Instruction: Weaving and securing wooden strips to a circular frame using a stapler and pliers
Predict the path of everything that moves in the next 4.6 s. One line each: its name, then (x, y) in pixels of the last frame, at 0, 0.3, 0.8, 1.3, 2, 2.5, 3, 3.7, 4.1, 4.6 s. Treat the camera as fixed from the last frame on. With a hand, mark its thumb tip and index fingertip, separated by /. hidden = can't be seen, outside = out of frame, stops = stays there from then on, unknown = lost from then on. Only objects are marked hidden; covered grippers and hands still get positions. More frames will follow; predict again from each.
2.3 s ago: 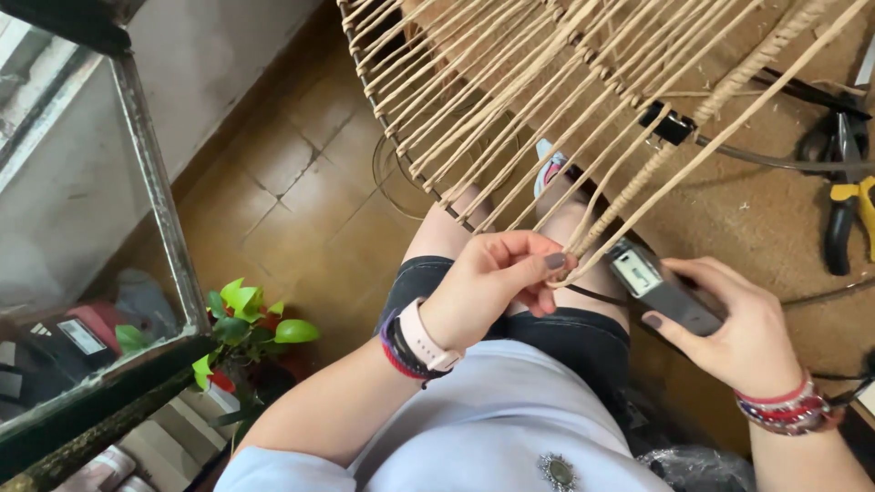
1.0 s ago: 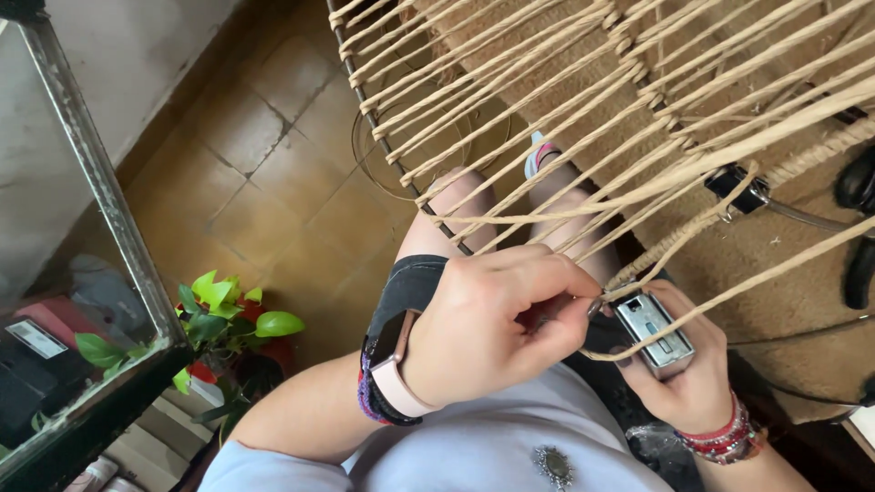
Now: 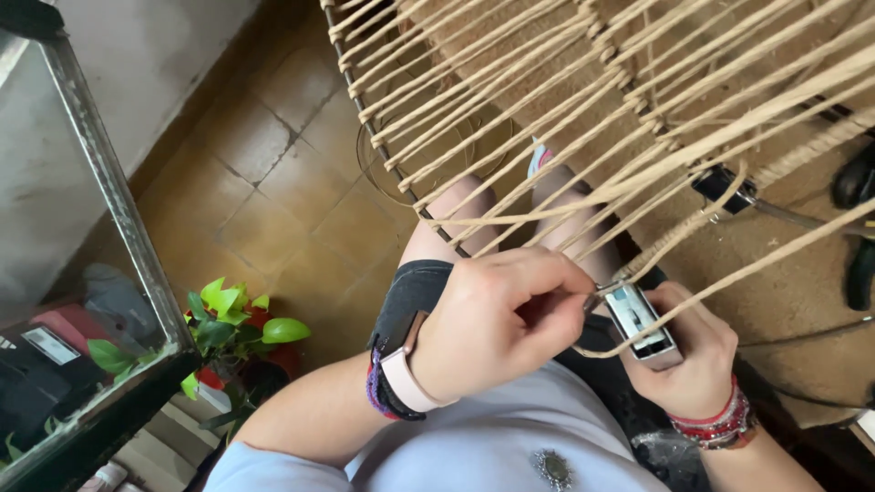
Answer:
gray plier stapler: (640, 324) (659, 333) (763, 250) (802, 240) stops
yellow and black needle-nose pliers: (861, 249) (861, 249) (861, 249) outside (827, 357) (689, 355) (687, 364) (665, 359) (666, 338) (680, 333)
tan weaving cord: (596, 301) (603, 301) (616, 315) (645, 334) (641, 334) (667, 346) (675, 346) (661, 338) (612, 308) (607, 309)
left hand: (569, 298)/(587, 302) (591, 301)/(594, 310) (621, 312)/(612, 302) (642, 334)/(648, 301) (627, 323)/(642, 308) (639, 325)/(668, 333) (647, 326)/(670, 338) (636, 324)/(657, 326) (598, 306)/(609, 303) (594, 307)/(607, 303)
right hand: (630, 331)/(644, 302) (632, 348)/(654, 294) (724, 279)/(810, 246) (848, 263)/outside (803, 370)/(797, 339) (696, 390)/(695, 334) (689, 398)/(690, 344) (658, 378)/(640, 364) (668, 363)/(674, 318) (678, 365)/(664, 306)

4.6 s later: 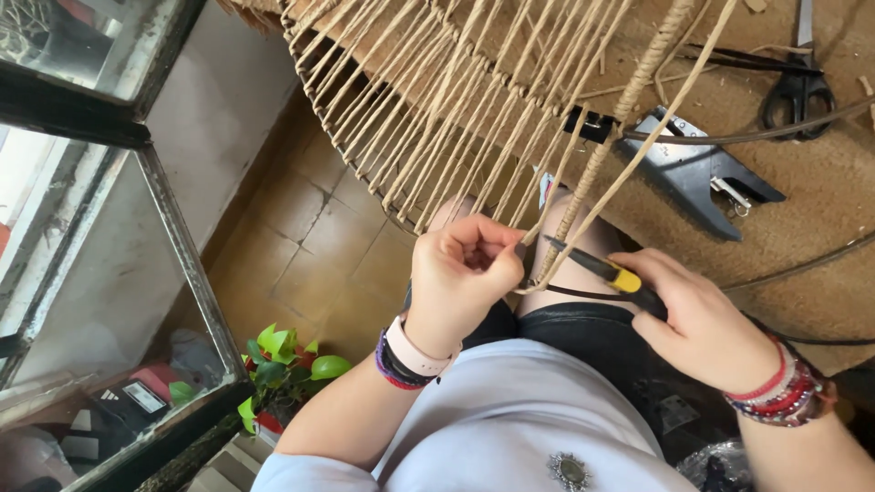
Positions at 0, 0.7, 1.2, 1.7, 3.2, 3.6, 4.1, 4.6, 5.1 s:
yellow and black needle-nose pliers: (623, 279) (626, 266) (611, 279) (602, 276) hidden hidden (786, 167) stops
black tweezers: (755, 60) (755, 60) (755, 60) (755, 60) (755, 60) (736, 108) (622, 299) (585, 293) (579, 290)
tan weaving cord: (524, 253) (524, 253) (524, 252) (520, 249) (559, 267) (536, 266) (527, 272) (533, 277) (529, 279)
left hand: (514, 254)/(522, 248) (513, 260)/(521, 256) (520, 249)/(519, 256) (514, 245)/(508, 254) (550, 277)/(552, 266) (532, 270)/(532, 249) (519, 275)/(530, 245) stops
right hand: (638, 313)/(611, 260) (666, 280)/(650, 240) (620, 301)/(600, 272) (625, 301)/(603, 258) (755, 132)/(736, 94) (774, 147)/(746, 133) (633, 299)/(621, 280) (624, 301)/(611, 291) (624, 300)/(609, 290)

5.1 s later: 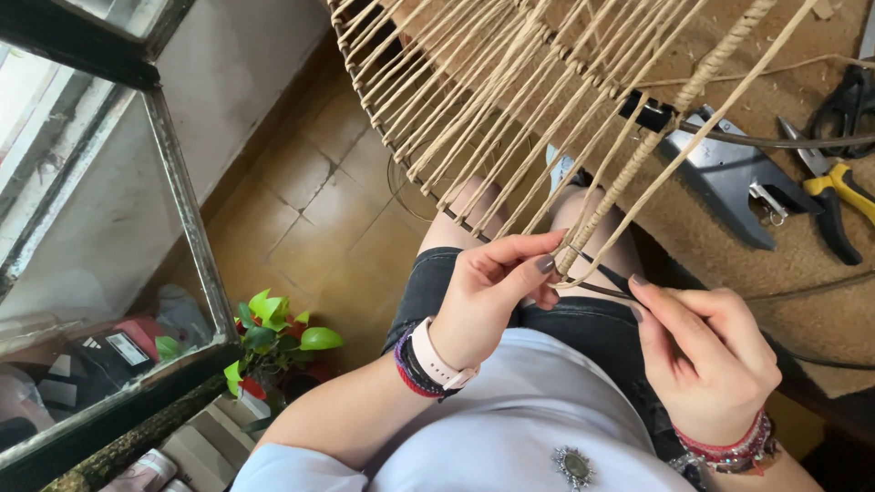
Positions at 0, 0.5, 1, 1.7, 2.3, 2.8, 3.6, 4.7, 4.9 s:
gray plier stapler: (731, 175) (731, 175) (731, 175) (731, 175) (731, 175) (723, 182) (625, 251) (609, 251) (608, 250)
black tweezers: (612, 280) (609, 279) (611, 269) (737, 271) (805, 135) stops
tan weaving cord: (556, 265) (558, 265) (551, 266) (551, 260) (555, 258) (552, 243) (559, 222) (541, 210) (546, 211)
left hand: (546, 263)/(561, 238) (546, 265)/(560, 239) (537, 258)/(561, 236) (545, 254)/(553, 221) (553, 255)/(568, 239) (547, 246)/(568, 235) (554, 221)/(564, 234) (532, 217)/(546, 226) (533, 221)/(552, 226)
right hand: (653, 297)/(641, 284) (653, 298)/(639, 282) (646, 288)/(632, 278) (714, 259)/(700, 233) (743, 192)/(781, 150) (720, 250)/(798, 189) (611, 287)/(617, 258) (614, 271)/(617, 255) (610, 273)/(615, 238)

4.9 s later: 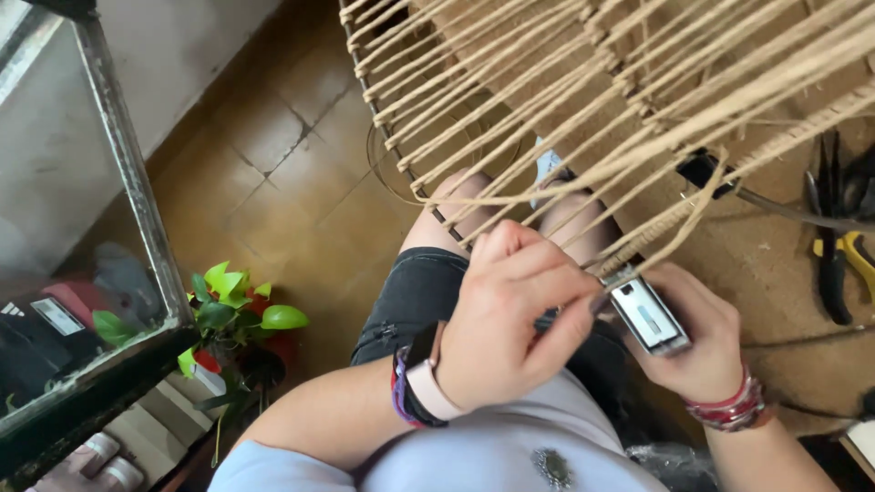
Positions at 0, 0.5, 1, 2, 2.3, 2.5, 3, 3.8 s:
gray plier stapler: (645, 313) (759, 296) (778, 203) (789, 222) stops
yellow and black needle-nose pliers: (837, 246) (837, 246) (837, 246) (848, 262) (785, 338) (685, 325) (656, 309) (670, 313)
tan weaving cord: (602, 283) (614, 278) (624, 310) (646, 315) (637, 308) (637, 313) (628, 310) (641, 311)
left hand: (590, 298)/(603, 297) (608, 289)/(622, 284) (623, 304)/(647, 301) (644, 322)/(642, 311) (631, 314)/(637, 304) (634, 321)/(638, 313) (624, 313)/(628, 309) (641, 310)/(636, 312)
right hand: (626, 318)/(637, 282) (712, 315)/(731, 295) (725, 233)/(826, 235) (850, 306)/(869, 298) (781, 369)/(777, 323) (707, 368)/(685, 305) (685, 349)/(668, 294) (702, 354)/(698, 299)

